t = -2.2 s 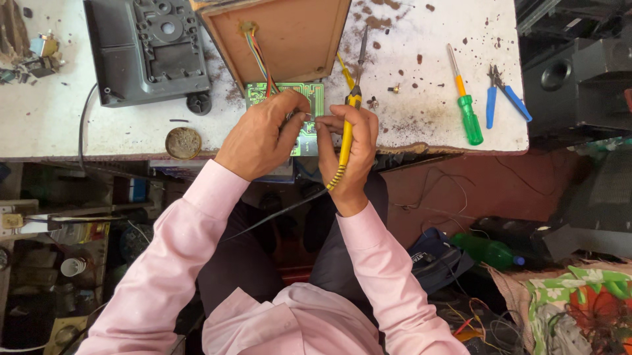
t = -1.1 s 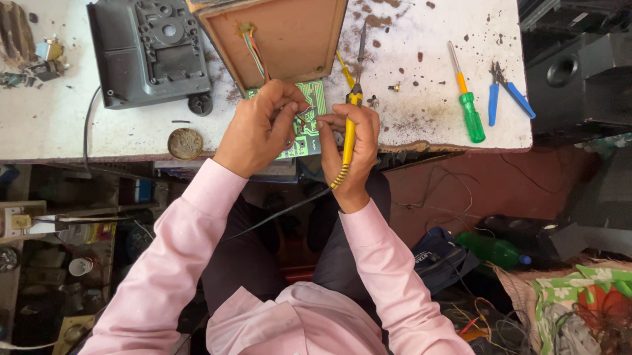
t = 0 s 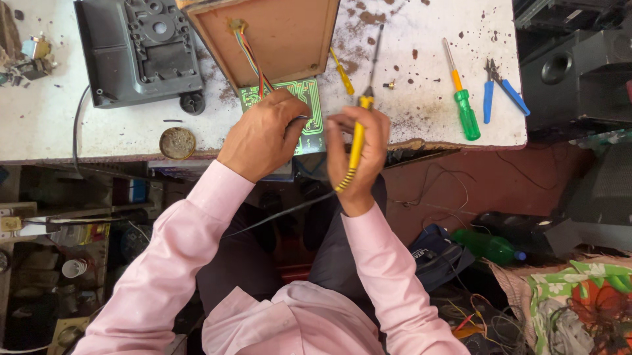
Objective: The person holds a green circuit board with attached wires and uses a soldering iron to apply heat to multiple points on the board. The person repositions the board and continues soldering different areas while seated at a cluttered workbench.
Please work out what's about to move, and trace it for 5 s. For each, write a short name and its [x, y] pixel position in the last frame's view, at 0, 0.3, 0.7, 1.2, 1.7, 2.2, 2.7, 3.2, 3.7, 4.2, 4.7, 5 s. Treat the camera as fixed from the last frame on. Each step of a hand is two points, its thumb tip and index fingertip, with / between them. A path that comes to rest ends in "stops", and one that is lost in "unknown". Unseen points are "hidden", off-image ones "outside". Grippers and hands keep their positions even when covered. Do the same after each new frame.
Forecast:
yellow soldering iron: [362, 116] [416, 132] [394, 173] [372, 187] [371, 187] [382, 187] [386, 187] [387, 187] [388, 188] [390, 188] [383, 188] [377, 188]
right hand: [334, 125]/[349, 110] [417, 154]/[411, 124] [399, 175]/[401, 162] [370, 188]/[370, 179] [370, 189]/[367, 177] [381, 188]/[382, 179] [387, 192]/[388, 181] [387, 193]/[390, 181] [390, 194]/[392, 180] [393, 192]/[396, 178] [386, 192]/[386, 180] [379, 191]/[379, 179]

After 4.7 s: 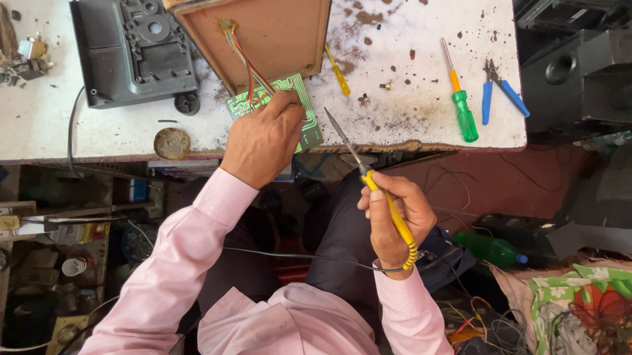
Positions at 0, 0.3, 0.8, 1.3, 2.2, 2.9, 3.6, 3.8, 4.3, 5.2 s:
yellow soldering iron: [374, 186] [368, 186] [361, 187] [360, 185] [365, 186] [365, 187] [368, 185] [369, 185] [359, 130] [370, 137]
right hand: [377, 191]/[377, 178] [370, 189]/[370, 177] [359, 188]/[357, 176] [358, 186]/[356, 173] [365, 187]/[364, 173] [363, 189]/[362, 176] [367, 186]/[367, 174] [368, 186]/[367, 173] [337, 140]/[345, 125] [346, 144]/[354, 133]

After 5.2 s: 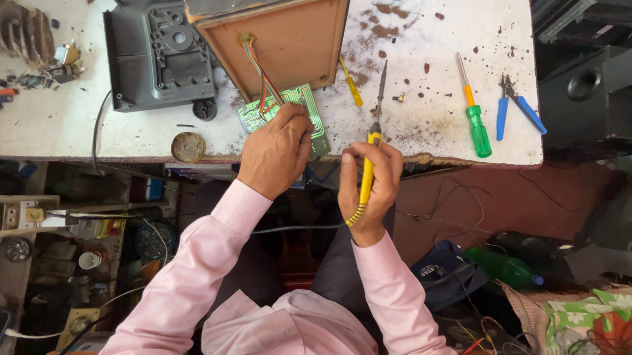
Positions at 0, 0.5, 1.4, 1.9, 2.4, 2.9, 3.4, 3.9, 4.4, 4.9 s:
yellow soldering iron: [372, 149] [373, 158] [362, 203] [359, 202] [357, 200] [355, 200] [365, 197] [375, 205] [393, 215] [413, 199]
left hand: [309, 137]/[308, 130] [308, 135]/[306, 130] [307, 133]/[304, 132] [307, 133]/[304, 133] [308, 133]/[305, 132] [308, 134]/[306, 131] [307, 136]/[306, 132] [309, 136]/[307, 131] [309, 138]/[308, 132] [254, 180]/[242, 168]
right hand: [348, 155]/[356, 144] [353, 165]/[357, 156] [361, 207]/[361, 195] [360, 206]/[360, 195] [357, 204]/[355, 192] [354, 203]/[354, 192] [365, 203]/[365, 191] [374, 213]/[377, 199] [406, 222]/[400, 207] [430, 196]/[418, 189]

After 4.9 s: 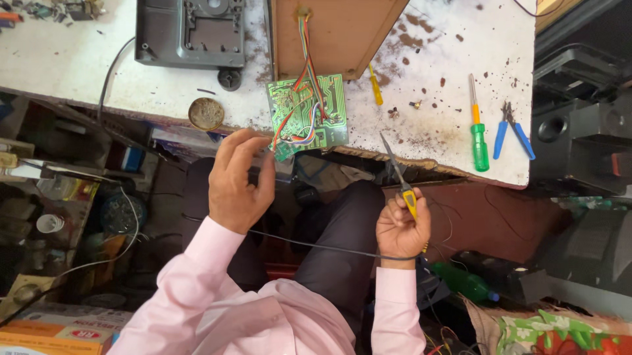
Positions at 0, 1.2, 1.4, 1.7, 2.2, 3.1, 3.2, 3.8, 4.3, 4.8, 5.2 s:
yellow soldering iron: [410, 199] [377, 122] [377, 120] [379, 117] [374, 120] [380, 123] [380, 123] [376, 125] stops
green circuit board with wires: [308, 114] [307, 114] [307, 115] [309, 114] [315, 118] [318, 125] [316, 124] [316, 114] stops
left hand: [272, 154]/[265, 138] [286, 131]/[280, 115] [279, 127]/[278, 111] [290, 145]/[297, 104] [314, 123]/[331, 105] [333, 111]/[343, 108] [324, 137]/[328, 117] [301, 138]/[321, 102] [296, 130]/[321, 108] [312, 125]/[326, 112] [316, 130]/[310, 124]
right hand: [425, 199]/[416, 190] [343, 131]/[367, 114] [345, 131]/[368, 115] [347, 127]/[368, 114] [346, 132]/[362, 120] [347, 129]/[370, 120] [347, 128]/[369, 120] [345, 132]/[364, 123] stops

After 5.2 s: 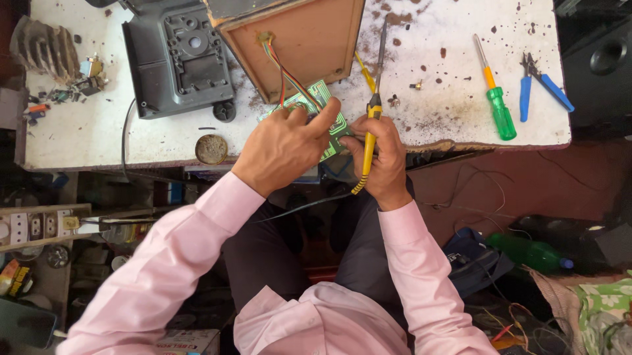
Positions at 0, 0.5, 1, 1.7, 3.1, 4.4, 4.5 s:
yellow soldering iron: [372, 122] [385, 118] [417, 202] [380, 205] [373, 211] [371, 211] [379, 210]
left hand: [315, 141]/[308, 136] [330, 129]/[334, 124] [327, 123]/[327, 117] [326, 126]/[329, 121] [322, 123]/[327, 116] [320, 123]/[330, 112] [317, 120]/[323, 113]
right hand: [344, 138]/[361, 125] [353, 134]/[373, 121] [419, 206]/[421, 182] [376, 208]/[375, 194] [371, 213]/[373, 199] [370, 214]/[372, 201] [380, 213]/[383, 197]

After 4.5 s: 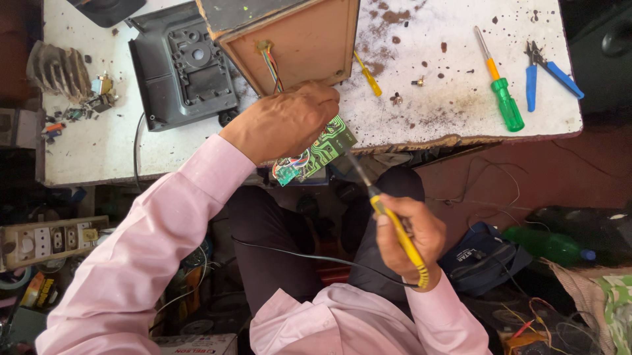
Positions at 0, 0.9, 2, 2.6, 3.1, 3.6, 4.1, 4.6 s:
yellow soldering iron: [383, 210] [366, 130] [365, 131] [364, 131] [379, 112] stops
green circuit board with wires: [313, 138] [303, 142] [304, 141] [303, 140] [315, 130] stops
left hand: [317, 124]/[322, 116] [313, 138]/[329, 135] [309, 144]/[315, 136] [300, 140]/[306, 133] [311, 120]/[313, 114] [303, 129]/[309, 104] [309, 138]/[317, 113] [312, 130]/[318, 118]
right hand: [384, 212]/[386, 196] [337, 148]/[350, 130] [339, 148]/[351, 133] [339, 148]/[349, 133] [352, 130]/[366, 114] stops

